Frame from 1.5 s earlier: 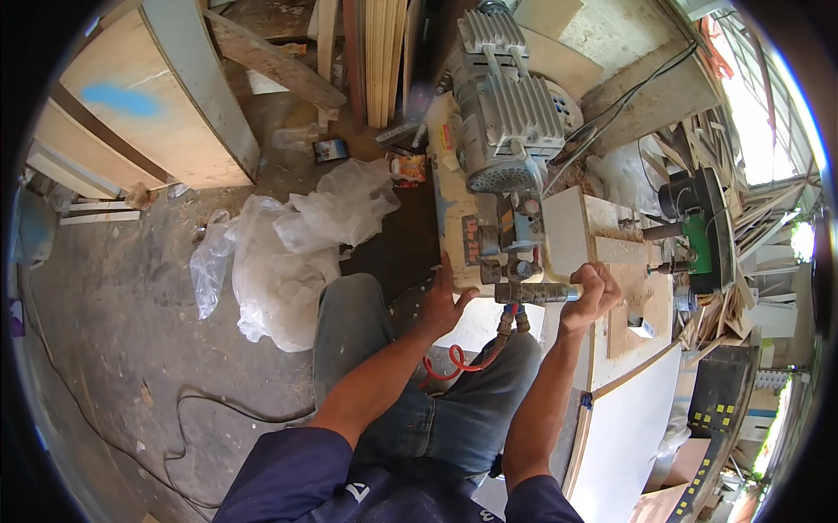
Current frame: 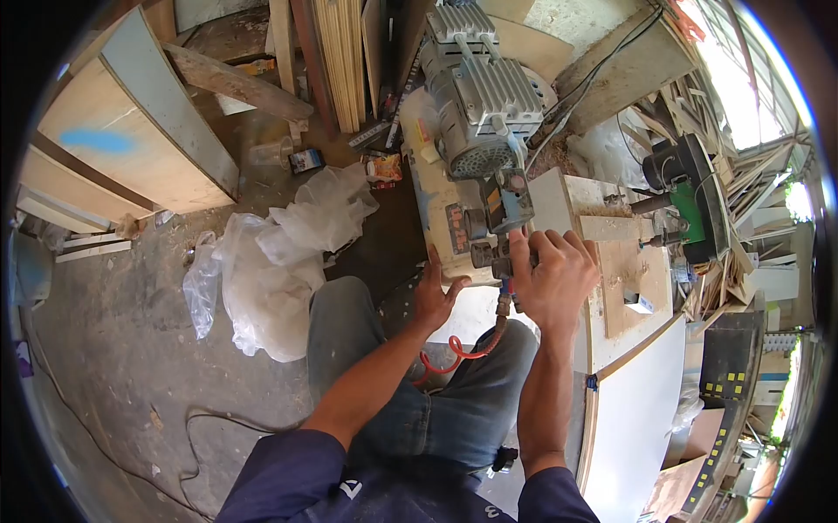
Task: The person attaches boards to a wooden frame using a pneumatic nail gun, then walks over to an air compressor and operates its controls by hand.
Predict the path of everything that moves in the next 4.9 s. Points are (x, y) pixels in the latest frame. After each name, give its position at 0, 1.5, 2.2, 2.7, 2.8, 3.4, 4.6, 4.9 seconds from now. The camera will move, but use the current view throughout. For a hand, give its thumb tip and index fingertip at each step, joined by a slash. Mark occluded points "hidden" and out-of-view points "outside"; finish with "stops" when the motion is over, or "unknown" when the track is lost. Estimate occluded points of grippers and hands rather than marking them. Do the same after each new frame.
air compressor with cream tank and grey finned motor: (474, 162) (461, 166) (459, 167) (456, 169) (462, 166) (481, 161) (457, 172) (456, 171)
left hand: (468, 280)/(430, 244) (445, 286)/(421, 255) (455, 293)/(446, 265) (454, 297)/(433, 263) (452, 294)/(429, 258) (467, 280)/(433, 246) (444, 291)/(435, 263) (442, 291)/(437, 265)
right hand: (520, 232)/(535, 256) (449, 277)/(479, 284) (444, 281)/(472, 287) (441, 284)/(467, 290) (452, 277)/(477, 282) (499, 248)/(522, 254) (447, 281)/(468, 288) (444, 283)/(467, 289)

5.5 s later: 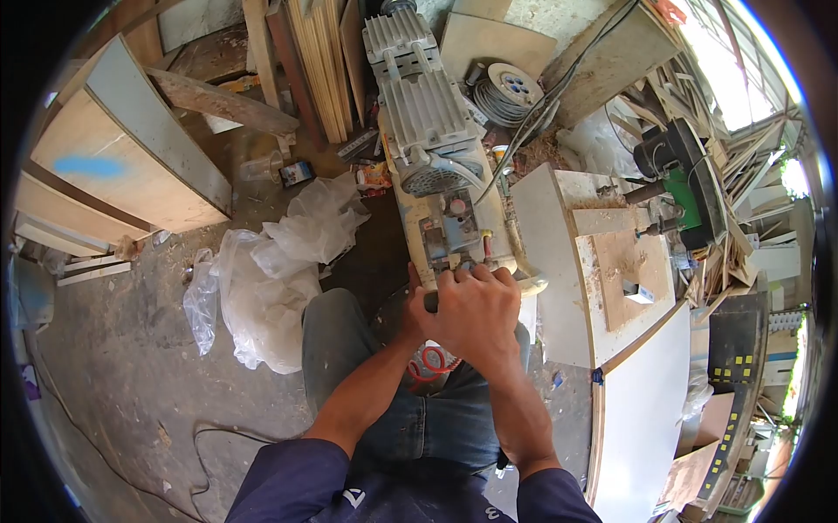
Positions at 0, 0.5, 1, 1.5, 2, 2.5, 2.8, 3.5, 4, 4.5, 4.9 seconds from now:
air compressor with cream tank and grey finned motor: (440, 175) (442, 174) (452, 168) (449, 170) (443, 173) (442, 175) (441, 175) (444, 174) (442, 175) (451, 166) (467, 158)
left hand: (426, 291)/(428, 268) (422, 291)/(428, 269) (443, 292)/(416, 260) (443, 291)/(418, 259) (440, 295)/(423, 264) (431, 294)/(426, 266) (424, 294)/(427, 267) (415, 290)/(418, 266) (444, 302)/(420, 269) (445, 290)/(421, 259) (462, 282)/(430, 252)
right hand: (428, 288)/(453, 290) (428, 289)/(454, 290) (453, 271)/(480, 273) (448, 276)/(473, 279) (436, 283)/(460, 288) (434, 285)/(456, 288) (430, 287)/(457, 290) (433, 285)/(461, 289) (432, 287)/(458, 290) (458, 269)/(482, 271) (495, 245)/(518, 246)

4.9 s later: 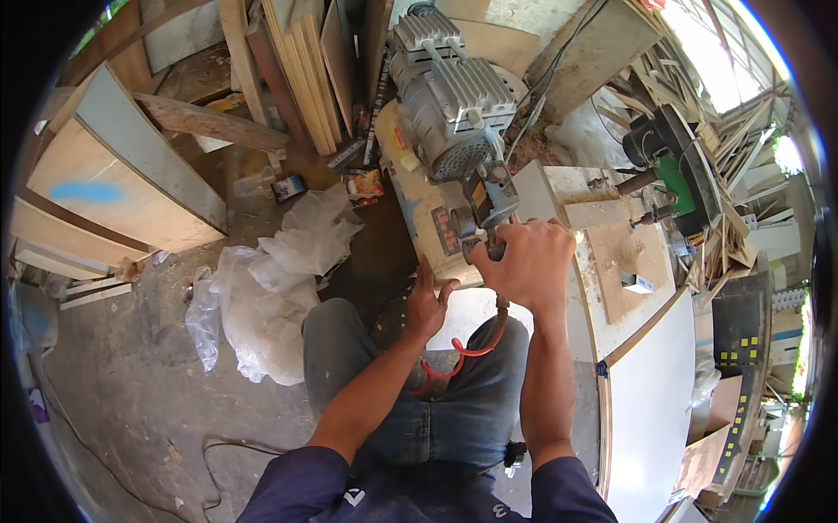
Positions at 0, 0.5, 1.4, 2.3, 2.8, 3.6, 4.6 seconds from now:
air compressor with cream tank and grey finned motor: (452, 161) (458, 158) (448, 166) (422, 184) (424, 180) (424, 180) (431, 175)
left hand: (457, 284)/(423, 257) (463, 278)/(427, 250) (445, 288)/(418, 260) (426, 302)/(427, 280) (426, 298)/(429, 276) (421, 296)/(432, 276) (435, 296)/(423, 277)
right hand: (483, 246)/(506, 245) (504, 229)/(525, 234) (465, 258)/(485, 262) (415, 295)/(439, 297) (422, 290)/(445, 294) (422, 290)/(445, 294) (435, 281)/(458, 282)

